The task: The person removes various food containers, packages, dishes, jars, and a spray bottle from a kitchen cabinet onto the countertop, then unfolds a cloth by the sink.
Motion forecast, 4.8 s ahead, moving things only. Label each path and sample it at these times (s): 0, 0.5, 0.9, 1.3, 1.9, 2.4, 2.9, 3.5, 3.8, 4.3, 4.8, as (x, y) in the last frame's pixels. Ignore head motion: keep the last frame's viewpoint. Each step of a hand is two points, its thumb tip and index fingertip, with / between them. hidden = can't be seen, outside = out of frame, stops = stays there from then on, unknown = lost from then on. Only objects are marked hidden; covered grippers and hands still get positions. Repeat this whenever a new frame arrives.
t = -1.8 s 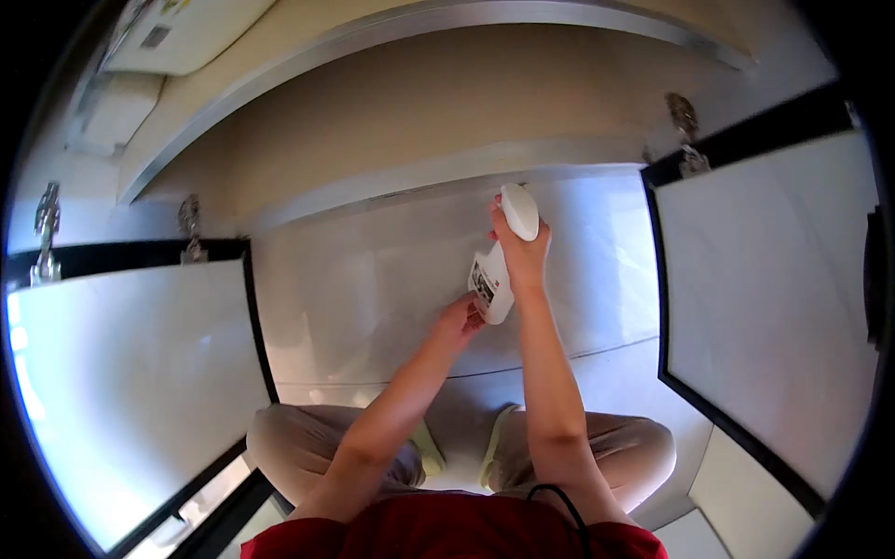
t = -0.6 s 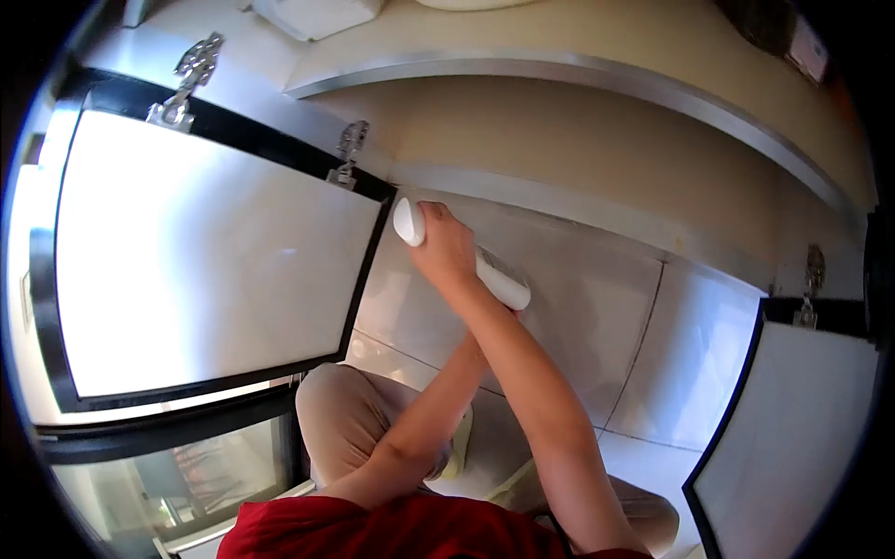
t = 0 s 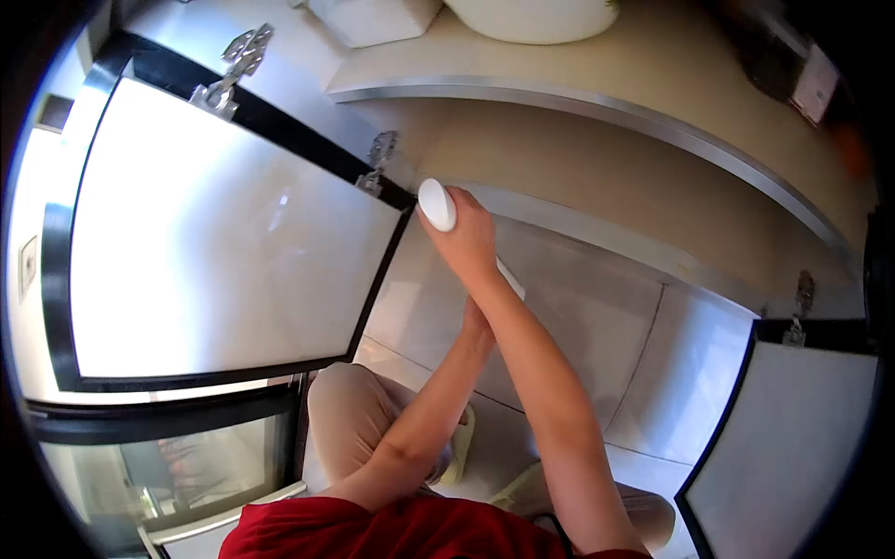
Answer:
white spray bottle: (473, 245) (704, 327) (741, 331) (809, 352) hidden (574, 325) (411, 321) (586, 265) (634, 417) hidden hidden
left hand: (485, 280)/(498, 276) (641, 323)/(644, 325) (686, 327)/(687, 326) (737, 332)/(730, 325) (795, 372)/(784, 356) (544, 318)/(562, 322) (448, 312)/(483, 319) (490, 319)/(506, 302) (504, 433)/(532, 351) unknown
right hand: (421, 210)/(440, 198) (743, 288)/(742, 289) (790, 301)/(787, 303) (858, 312)/(856, 308) unknown

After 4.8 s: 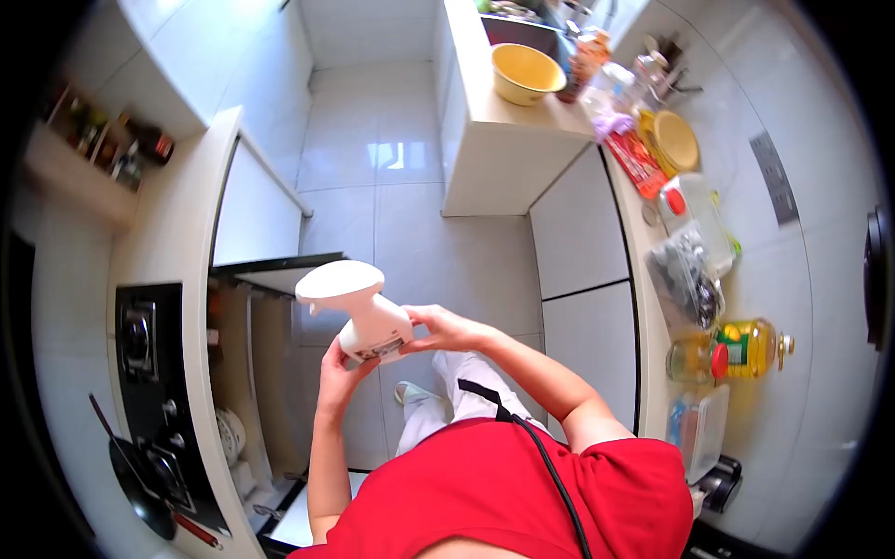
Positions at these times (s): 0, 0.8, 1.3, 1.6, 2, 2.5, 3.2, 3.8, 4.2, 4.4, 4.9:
white spray bottle: (366, 317) (643, 143) (619, 99) (590, 84) (584, 85) (613, 67) stops
light purple cloth: (607, 122) (607, 122) (607, 122) (607, 122) (614, 102) (671, 81) (464, 3) outside (508, 0) (519, 9) (519, 28)
left hand: (378, 360)/(359, 329) (629, 154)/(627, 139) (611, 106)/(609, 95) (583, 93)/(578, 82) (582, 95)/(572, 82) (615, 71)/(616, 80) outside outside outside outside (521, 11)/(523, 18)
right hand: (404, 351)/(389, 321) (641, 165)/(648, 156) (620, 114)/(628, 110) (594, 93)/(600, 83) (614, 103)/(624, 98) (685, 83)/(682, 79) outside/(478, 0) outside (524, 3)/(520, 6) (531, 11)/(529, 12) (532, 22)/(528, 23)

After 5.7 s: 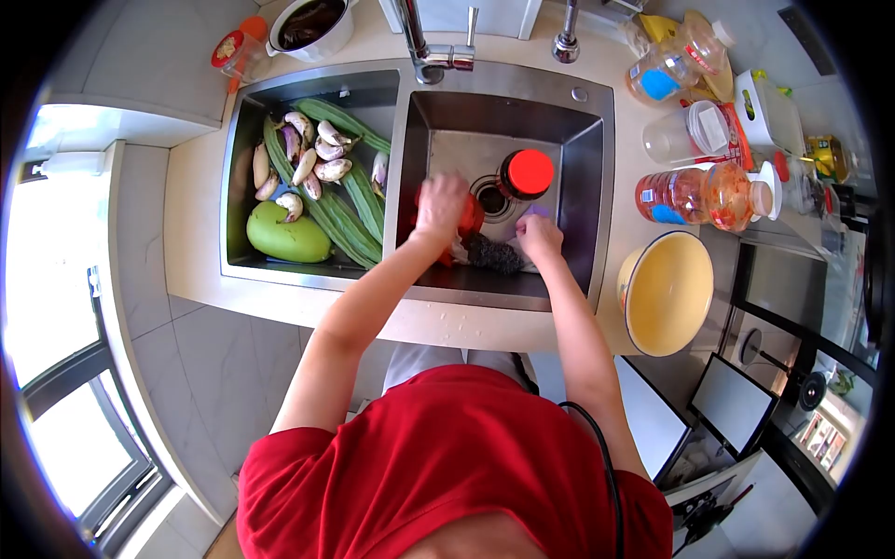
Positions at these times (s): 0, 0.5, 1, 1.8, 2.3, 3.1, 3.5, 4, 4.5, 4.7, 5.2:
light purple cloth: (537, 217) (519, 223) (495, 240) (514, 216) (473, 210) (471, 231) (467, 222) (469, 226) (451, 201) (470, 164) (508, 186)
off-white rag: (459, 252) (458, 252) (471, 215) (454, 206) (503, 174) (511, 223) (522, 238) (425, 173) (500, 200) (505, 194) (539, 171)
left hand: (453, 202)/(459, 189) (461, 244)/(456, 241) (478, 231)/(479, 211) (433, 194)/(456, 200) (446, 183)/(471, 182) (438, 209)/(446, 194) (430, 204)/(444, 191) (445, 202)/(466, 196) (431, 174)/(446, 165) (441, 137)/(462, 129) (453, 132)/(470, 122)
right hand: (521, 228)/(521, 223) (504, 237)/(505, 231) (482, 224)/(485, 214) (518, 200)/(517, 194) (511, 201)/(517, 183) (535, 256)/(523, 224) (534, 242)/(524, 239) (531, 228)/(521, 224) (525, 229)/(496, 212) (538, 196)/(523, 181) (586, 248)/(581, 222)

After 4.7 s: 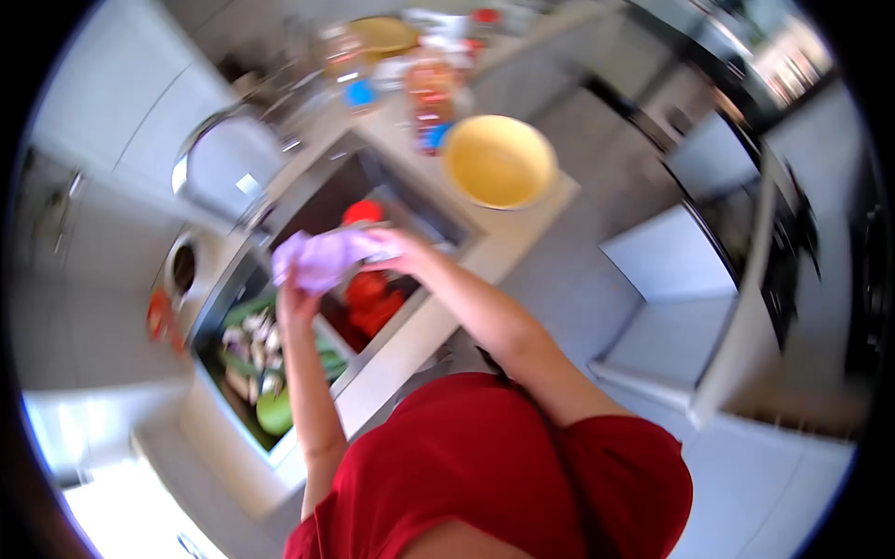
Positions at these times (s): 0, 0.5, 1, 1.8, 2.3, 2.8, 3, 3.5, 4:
light purple cloth: (322, 259) (340, 245) (449, 148) (649, 87) (672, 86) (702, 93) (708, 97) (720, 107) (738, 135)
off-white rag: (378, 253) (384, 218) (486, 120) (677, 93) (699, 101) (723, 110) (728, 117) (733, 124) (746, 152)
left hand: (293, 262)/(301, 248) (295, 253)/(301, 240) (369, 149)/(371, 142) (627, 62)/(625, 62) (658, 66)/(656, 69) (693, 73)/(690, 77) (700, 79)/(699, 85) (719, 93)/(720, 100) (741, 124)/(739, 131)
right hand: (370, 231)/(357, 234) (393, 218)/(386, 212) (532, 126)/(513, 128) (686, 97)/(671, 92) (704, 102)/(696, 100) (726, 111)/(720, 110) (730, 116)/(725, 116) (734, 125)/(730, 128) (746, 151)/(742, 155)

